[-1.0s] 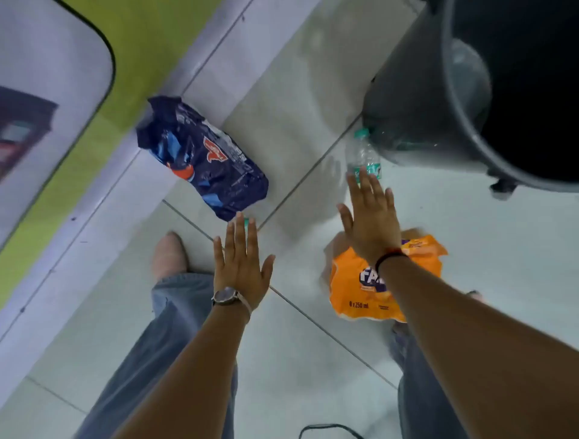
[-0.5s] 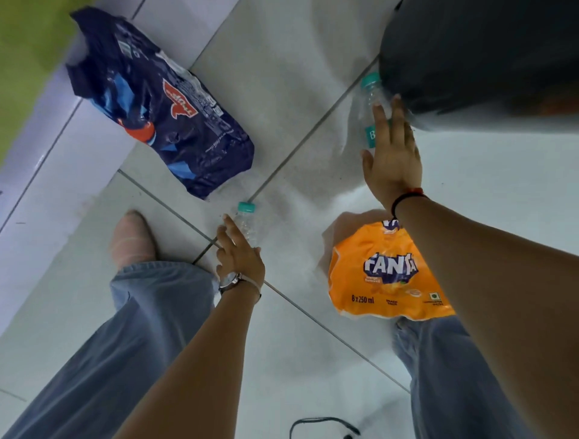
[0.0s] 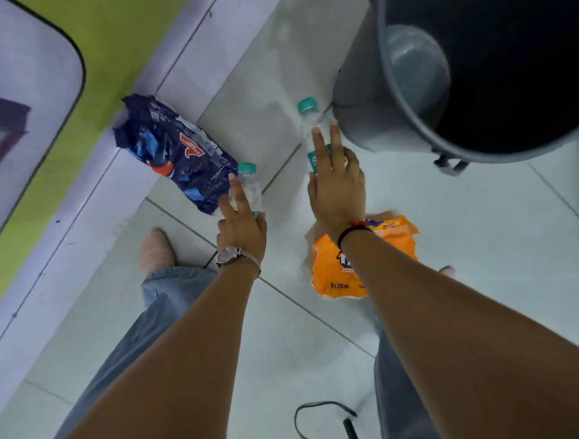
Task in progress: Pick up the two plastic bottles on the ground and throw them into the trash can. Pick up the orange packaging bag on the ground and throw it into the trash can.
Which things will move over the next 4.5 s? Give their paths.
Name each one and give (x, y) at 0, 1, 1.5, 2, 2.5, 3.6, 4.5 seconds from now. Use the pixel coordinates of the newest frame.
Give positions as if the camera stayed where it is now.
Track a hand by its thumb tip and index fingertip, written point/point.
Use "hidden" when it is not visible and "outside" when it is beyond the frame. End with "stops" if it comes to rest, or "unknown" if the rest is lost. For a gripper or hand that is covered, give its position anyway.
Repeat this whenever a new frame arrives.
clear plastic bottle with green cap: (249, 193) (422, 27) (428, 78) (428, 78) (428, 78) hidden hidden
clear plastic bottle with green cap: (316, 138) (424, 76) (424, 76) (424, 76) (424, 76) hidden hidden
orange Fanta packaging bag: (360, 257) (360, 257) (360, 257) (368, 255) (304, 229) (221, 121) outside
dark blue packaging bag: (176, 154) (176, 154) (176, 154) (176, 154) (176, 154) (141, 91) outside
left hand: (260, 211)/(229, 173) (509, 1)/outside (352, 220)/(334, 182) (351, 306)/(352, 262) (255, 233)/(275, 226) (178, 126)/(204, 109) outside
right hand: (318, 176)/(320, 130) (520, 99)/(572, 32) (396, 278)/(406, 241) (388, 286)/(385, 264) (316, 285)/(306, 269) (243, 161)/(241, 144) outside

